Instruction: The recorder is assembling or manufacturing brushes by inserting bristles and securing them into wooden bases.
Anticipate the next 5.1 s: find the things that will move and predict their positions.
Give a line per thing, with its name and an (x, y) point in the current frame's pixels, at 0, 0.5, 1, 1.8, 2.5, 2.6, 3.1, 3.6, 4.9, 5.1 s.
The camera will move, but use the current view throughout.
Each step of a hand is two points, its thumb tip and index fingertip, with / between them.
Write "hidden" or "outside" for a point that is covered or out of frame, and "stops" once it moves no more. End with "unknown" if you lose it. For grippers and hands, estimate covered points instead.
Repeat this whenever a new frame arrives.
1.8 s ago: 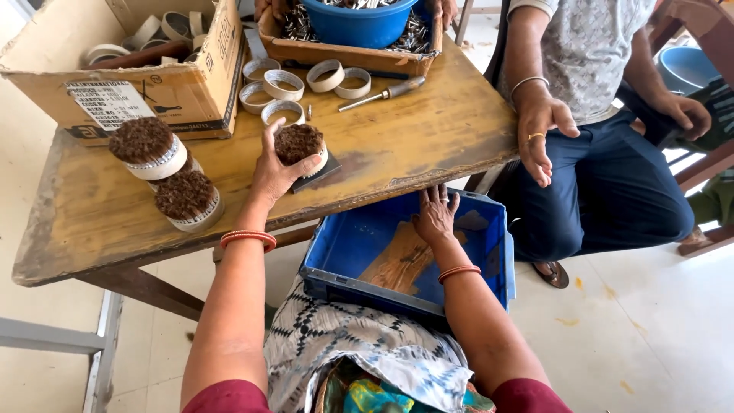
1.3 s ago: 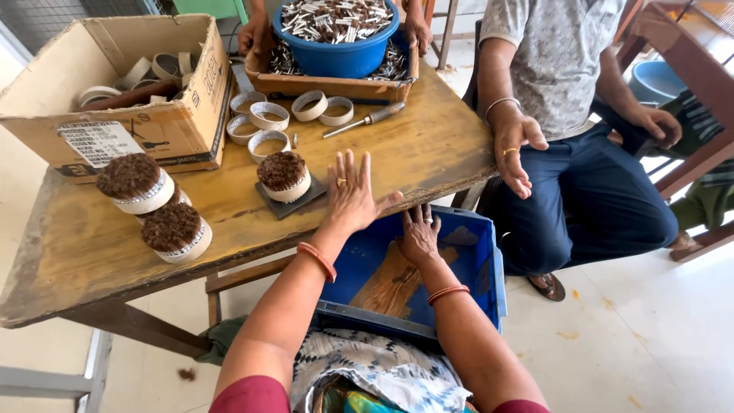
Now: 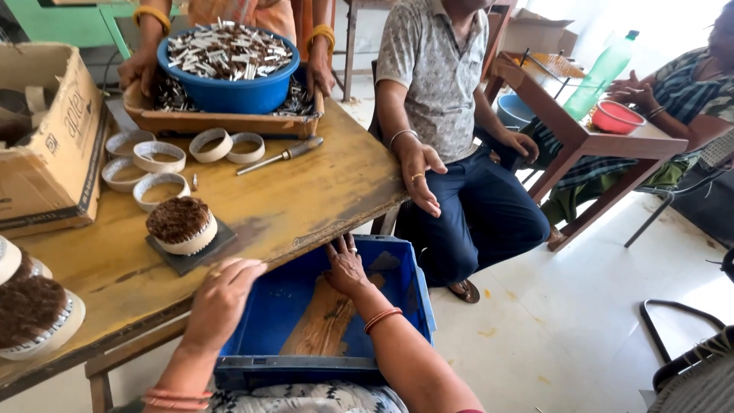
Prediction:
brown bristle bundle in a white ring: (182, 225) (182, 225) (182, 225) (189, 195) (187, 211) (197, 217) (179, 222) (182, 213) (199, 212) (136, 166)
blue plastic bin: (321, 312) (320, 310) (336, 303) (333, 314) (319, 306) (324, 307) (330, 310) (328, 305) (332, 309) (332, 312)
left hand: (251, 280)/(259, 266) (100, 406)/(68, 391) (111, 358)/(118, 319) (214, 223)/(165, 164) (221, 228)/(163, 197) (225, 231)/(161, 192) (186, 214)/(138, 180) (209, 229)/(148, 200) (227, 219)/(185, 192) (210, 198)/(150, 163)
right hand: (324, 275)/(324, 235) (326, 276)/(326, 238) (337, 259)/(340, 226) (333, 266)/(336, 229) (335, 253)/(346, 222) (335, 260)/(342, 225) (330, 263)/(333, 229) stops

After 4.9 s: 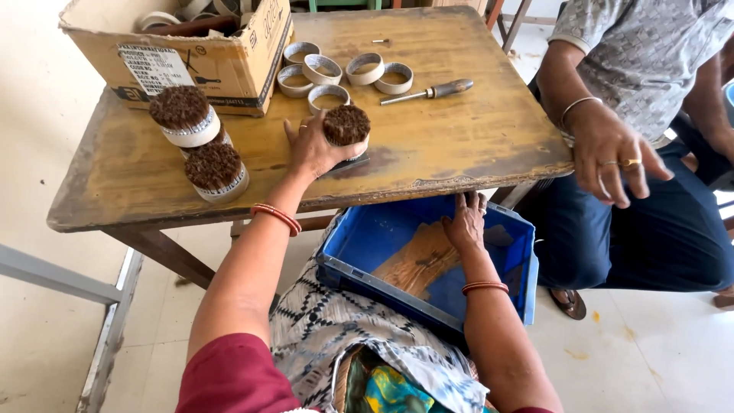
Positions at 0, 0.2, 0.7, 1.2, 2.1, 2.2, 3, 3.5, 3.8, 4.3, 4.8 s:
brown bristle bundle in a white ring: (346, 131) (313, 73) (328, 133) (321, 77) (338, 133) (338, 118) (321, 130) (330, 139) (317, 105) (334, 134) (331, 137)
blue plastic bin: (427, 262) (426, 264) (427, 266) (429, 260) (421, 262) (422, 260) (414, 251) (423, 260) stops
left hand: (367, 144)/(339, 109) (362, 119)/(322, 74) (349, 146)/(315, 116) (361, 124)/(324, 72) (353, 149)/(325, 114) (356, 143)/(326, 101) (343, 152)/(298, 109) (349, 160)/(316, 113) (339, 122)/(303, 89) (351, 155)/(325, 109) (347, 156)/(310, 110)
right hand: (443, 220)/(458, 185) (443, 220)/(459, 186) (442, 218)/(458, 185) (443, 220)/(460, 186) (448, 220)/(472, 187) (445, 221)/(468, 187) (451, 208)/(500, 183) (442, 212)/(488, 185) stops

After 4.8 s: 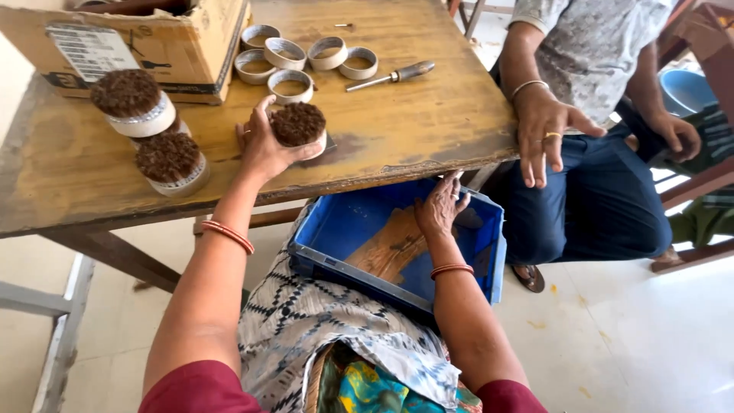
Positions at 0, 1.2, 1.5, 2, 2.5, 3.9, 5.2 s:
brown bristle bundle in a white ring: (299, 130) (301, 127) (305, 132) (297, 117) (306, 118) (300, 117) (294, 115)
left hand: (318, 149)/(275, 102) (308, 137)/(260, 90) (323, 153)/(289, 103) (318, 135)/(277, 99) (322, 130)/(291, 100) (319, 140)/(283, 105) (320, 132)/(282, 96)
right hand: (414, 201)/(459, 171) (411, 206)/(439, 175) stops

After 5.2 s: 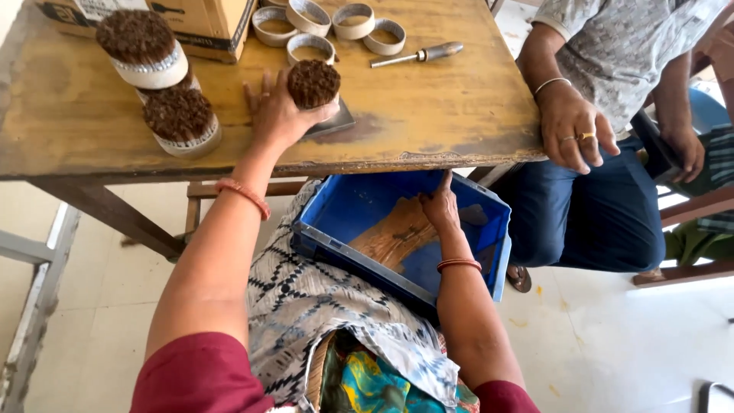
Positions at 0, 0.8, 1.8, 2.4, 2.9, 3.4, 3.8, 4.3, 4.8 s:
brown bristle bundle in a white ring: (314, 88) (322, 95) (322, 95) (322, 95) (330, 112) (311, 105) (310, 93) (313, 87) (314, 128)
left hand: (338, 110)/(301, 65) (306, 83)/(263, 55) (528, 237)/(535, 193) (337, 110)/(299, 57) (349, 133)/(323, 85) (330, 130)/(289, 73) (330, 116)/(296, 82) (338, 121)/(307, 80) (275, 109)/(307, 104)
right hand: (422, 196)/(454, 167) (452, 174)/(474, 169) (452, 182)/(465, 173) (422, 196)/(445, 166) (423, 196)/(446, 166) (424, 195)/(447, 167) (422, 201)/(444, 171) (422, 201)/(444, 171) (420, 196)/(442, 165)

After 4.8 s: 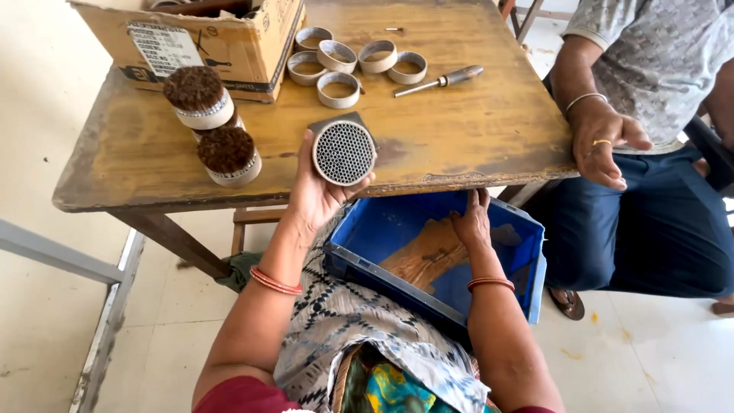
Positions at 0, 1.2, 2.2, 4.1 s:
brown bristle bundle in a white ring: (344, 153) (221, 132) stops
left hand: (309, 137)/(339, 131) (294, 176)/(266, 137) (387, 283)/(392, 276) unknown
right hand: (452, 213)/(474, 182) (448, 216)/(470, 185) (567, 205)/(616, 147) (389, 268)/(386, 252)

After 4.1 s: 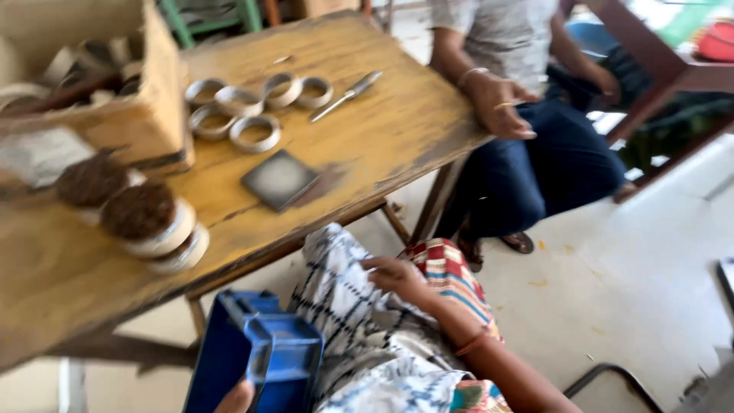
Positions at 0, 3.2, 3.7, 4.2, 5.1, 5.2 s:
right hand: (370, 280)/(360, 266) (624, 350)/(530, 335) (394, 140)/(391, 110) (346, 96)/(341, 75) (337, 101)/(341, 92) (339, 98)/(344, 91)

